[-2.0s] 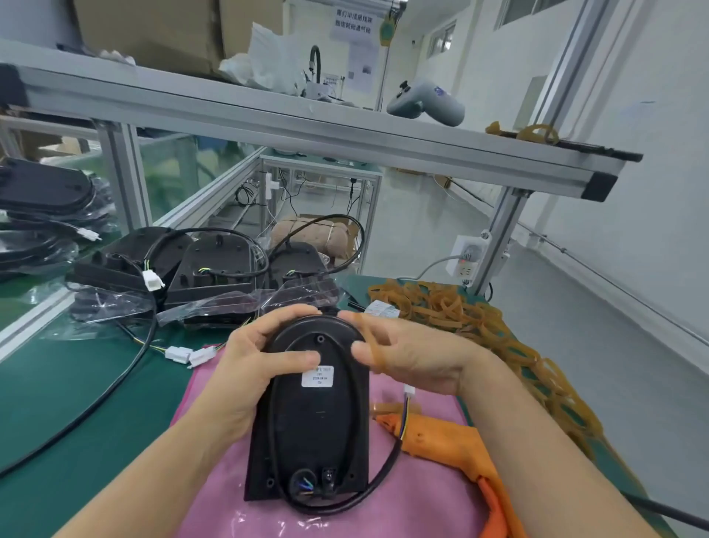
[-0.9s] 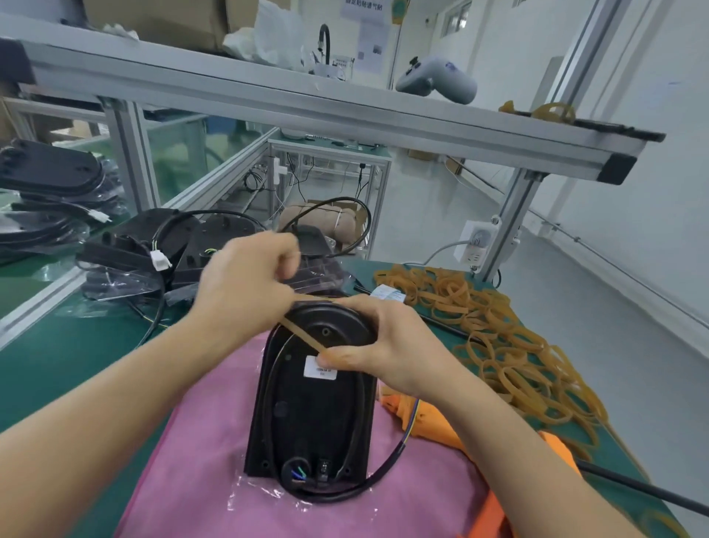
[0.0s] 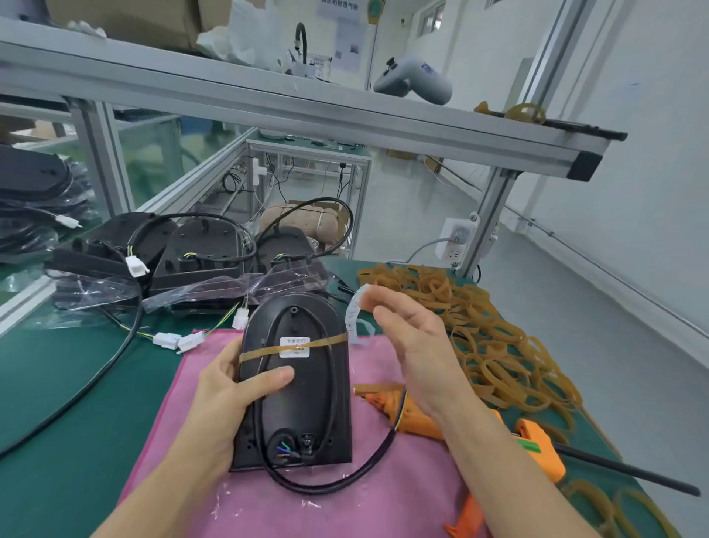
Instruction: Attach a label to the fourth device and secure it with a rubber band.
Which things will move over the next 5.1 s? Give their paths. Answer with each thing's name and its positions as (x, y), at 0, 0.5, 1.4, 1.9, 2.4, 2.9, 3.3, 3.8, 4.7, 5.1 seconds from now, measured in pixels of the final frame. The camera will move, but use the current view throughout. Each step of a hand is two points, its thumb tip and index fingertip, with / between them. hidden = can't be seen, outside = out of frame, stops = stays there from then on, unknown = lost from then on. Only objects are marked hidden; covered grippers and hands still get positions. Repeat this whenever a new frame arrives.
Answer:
black device with cable: (294, 385) (296, 387) (306, 398) (288, 390) (284, 390) (284, 391) (274, 370) (259, 311) (271, 334) (281, 342)
tan rubber band: (292, 348) (298, 349) (317, 373) (294, 353) (284, 353) (283, 353) (267, 334) (253, 283) (267, 305) (278, 311)
tan rubber band: (374, 388) (374, 388) (374, 388) (374, 388) (374, 388) (358, 394) (344, 374) (396, 335) (326, 350) (329, 359)
left hand: (292, 383)/(284, 342) (294, 387)/(288, 342) (298, 400)/(301, 338) (286, 379)/(283, 346) (285, 389)/(284, 363) (280, 388)/(281, 365) (261, 376)/(262, 367) (233, 339)/(238, 296) (266, 345)/(258, 319) (263, 358)/(269, 329)
right hand: (368, 318)/(362, 295) (353, 338)/(353, 332) (383, 371)/(387, 366) (467, 347)/(485, 360) (479, 349)/(466, 335) (353, 387)/(374, 389) (351, 351)/(347, 351) (388, 300)/(356, 308) (308, 354)/(327, 378) (298, 358)/(295, 361)

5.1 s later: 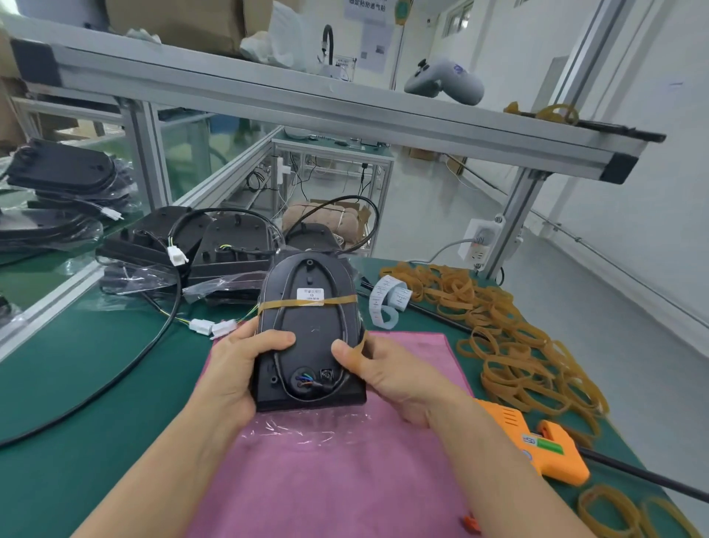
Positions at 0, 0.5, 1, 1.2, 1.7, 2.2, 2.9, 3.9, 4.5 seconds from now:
black device with cable: (310, 331) (319, 323) (316, 326) (316, 326) (332, 294) (335, 303) (357, 336) (343, 322) (309, 353)
tan rubber band: (308, 302) (320, 293) (320, 297) (319, 296) (350, 278) (353, 276) (345, 295) (341, 286) (303, 308)
tan rubber band: (361, 345) (364, 335) (361, 350) (362, 348) (356, 335) (318, 345) (352, 355) (342, 328) (317, 351)
left hand: (294, 344)/(299, 319) (336, 401)/(295, 299) (328, 385)/(295, 301) (330, 383)/(295, 302) (327, 350)/(327, 350) (256, 367)/(262, 297) (279, 372)/(303, 384) (247, 344)/(249, 315) (298, 349)/(310, 350)
right hand: (326, 346)/(323, 350) (325, 335)/(330, 350) (323, 355)/(317, 354) (323, 354)/(321, 356) (309, 332)/(313, 338) (325, 329)/(329, 331) (388, 361)/(372, 350) (359, 347)/(357, 350) (349, 352)/(343, 354)

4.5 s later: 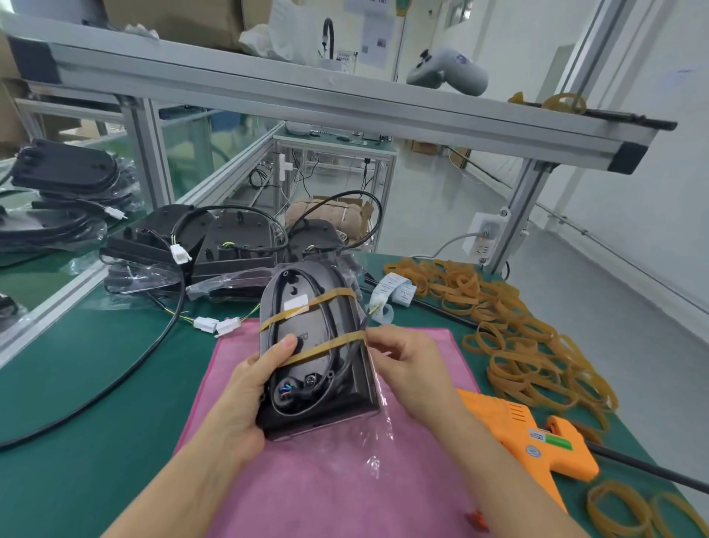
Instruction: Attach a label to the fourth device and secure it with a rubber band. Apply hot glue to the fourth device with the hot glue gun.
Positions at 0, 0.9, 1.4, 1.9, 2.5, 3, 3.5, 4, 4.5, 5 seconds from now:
black device with cable: (314, 349) (315, 365) (312, 367) (312, 377) (311, 378) (311, 378) (311, 378) (308, 364) (299, 358) (300, 352)
tan rubber band: (307, 305) (313, 333) (305, 335) (308, 339) (306, 339) (305, 340) (306, 339) (304, 328) (286, 319) (291, 319)
tan rubber band: (321, 348) (325, 379) (324, 372) (318, 370) (316, 371) (315, 370) (316, 370) (312, 360) (305, 350) (282, 353)
orange hot glue gun: (517, 433) (517, 433) (517, 433) (517, 433) (515, 434) (510, 427) (458, 304) (421, 305) (398, 307) (419, 312)
left hand: (302, 346)/(314, 347) (309, 367)/(306, 353) (312, 369)/(305, 355) (307, 353)/(308, 360) (305, 359)/(307, 362) (305, 360)/(307, 364) (306, 360)/(307, 366) (298, 340)/(305, 336) (277, 324)/(292, 330) (274, 325)/(289, 327)
right hand: (353, 349)/(347, 350) (360, 354)/(372, 365) (340, 338)/(347, 341) (450, 380)/(458, 384) (509, 448)/(538, 464) (494, 458)/(540, 470) (437, 359)/(440, 353) (413, 341)/(396, 330) (382, 325)/(376, 322) (407, 325)/(396, 320)

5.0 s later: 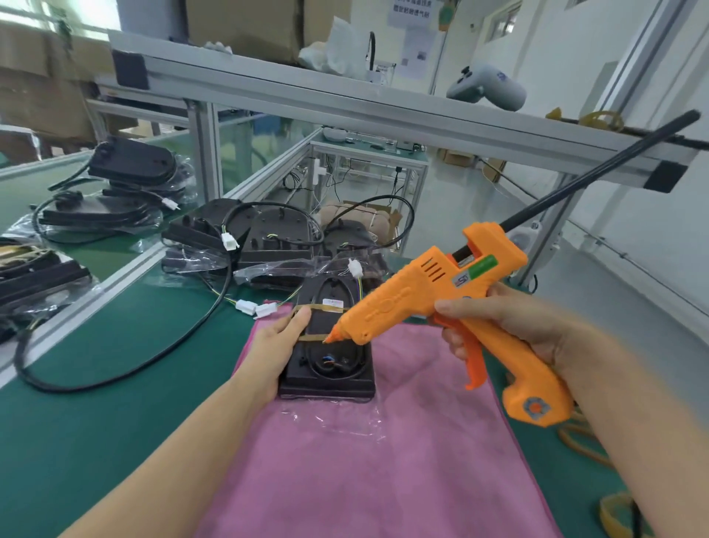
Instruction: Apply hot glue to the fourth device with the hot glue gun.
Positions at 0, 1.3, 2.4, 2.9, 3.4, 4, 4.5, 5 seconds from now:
orange hot glue gun: (449, 294) (441, 299) (453, 301) (442, 303) (443, 299) (449, 301) (443, 300) (451, 309)
right hand: (434, 314)/(423, 312) (433, 323)/(420, 322) (442, 331)/(432, 328) (431, 330)/(422, 332) (433, 325)/(424, 326) (438, 327)/(430, 330) (432, 326)/(424, 329) (440, 335)/(429, 336)

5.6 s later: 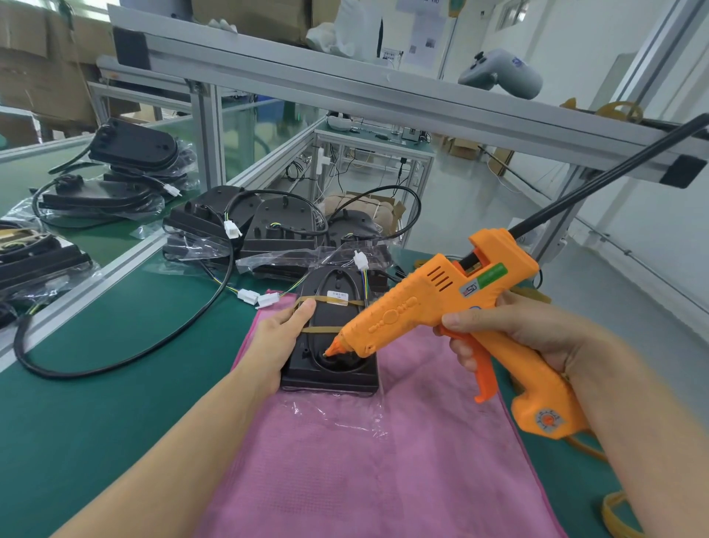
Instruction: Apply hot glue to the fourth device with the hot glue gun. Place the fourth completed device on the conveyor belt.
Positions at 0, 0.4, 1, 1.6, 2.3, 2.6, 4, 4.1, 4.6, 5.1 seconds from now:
black device with cable: (330, 332) (332, 331) (332, 331) (332, 331) (317, 320) (257, 304) outside outside outside outside
tan rubber band: (331, 300) (332, 300) (331, 301) (333, 301) (316, 287) (252, 268) outside outside outside outside
tan rubber band: (322, 329) (326, 329) (335, 330) (336, 330) (313, 322) (254, 305) outside outside outside outside
orange hot glue gun: (455, 300) (465, 302) (498, 343) (489, 358) stops
left hand: (312, 302)/(323, 304) (312, 302)/(323, 304) (313, 301)/(323, 299) (313, 299)/(322, 298) (295, 291)/(306, 288) (228, 274)/(242, 271) outside outside outside outside
right hand: (442, 325)/(431, 326) (449, 328)/(441, 327) (481, 337)/(470, 357) (483, 353)/(503, 396) (335, 299)/(370, 277) (270, 294)/(280, 264) outside outside outside (13, 256)/(20, 218)

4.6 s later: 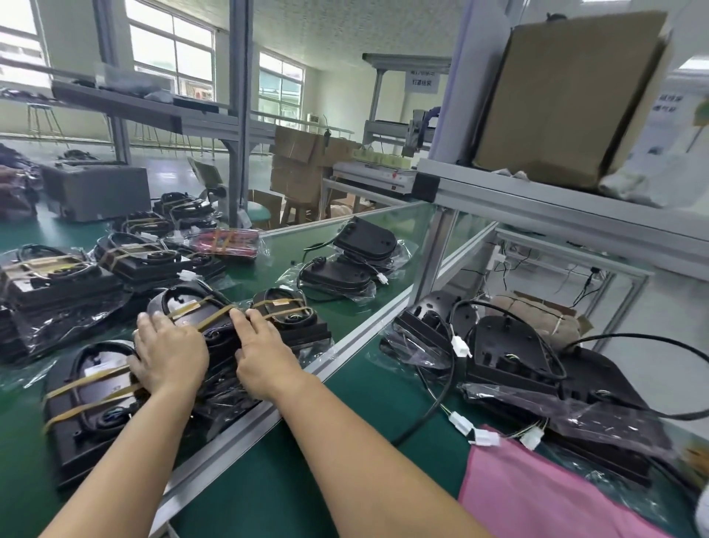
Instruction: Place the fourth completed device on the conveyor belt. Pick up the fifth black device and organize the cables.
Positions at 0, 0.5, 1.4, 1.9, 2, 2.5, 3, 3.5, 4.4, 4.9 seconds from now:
black device with cable: (197, 324) (187, 334) (290, 368) (290, 368) (290, 368) hidden hidden hidden hidden hidden
tan rubber band: (188, 308) (169, 320) hidden hidden hidden hidden hidden hidden hidden hidden
tan rubber band: (215, 317) (174, 343) hidden hidden hidden hidden hidden hidden hidden hidden
black device with cable: (516, 357) (516, 357) (523, 360) (523, 355) (541, 367) outside outside outside outside outside
left hand: (179, 323)/(152, 312) (251, 303)/(220, 281) (507, 344)/(497, 362) (511, 375)/(508, 368) (534, 396)/(539, 394) outside outside outside (480, 444)/(468, 405) outside/(538, 520)
right hand: (248, 352)/(236, 306) (308, 336)/(315, 303) (539, 386)/(547, 358) (584, 378)/(582, 367) (605, 388)/(589, 385) outside outside outside outside/(645, 504) outside/(647, 510)

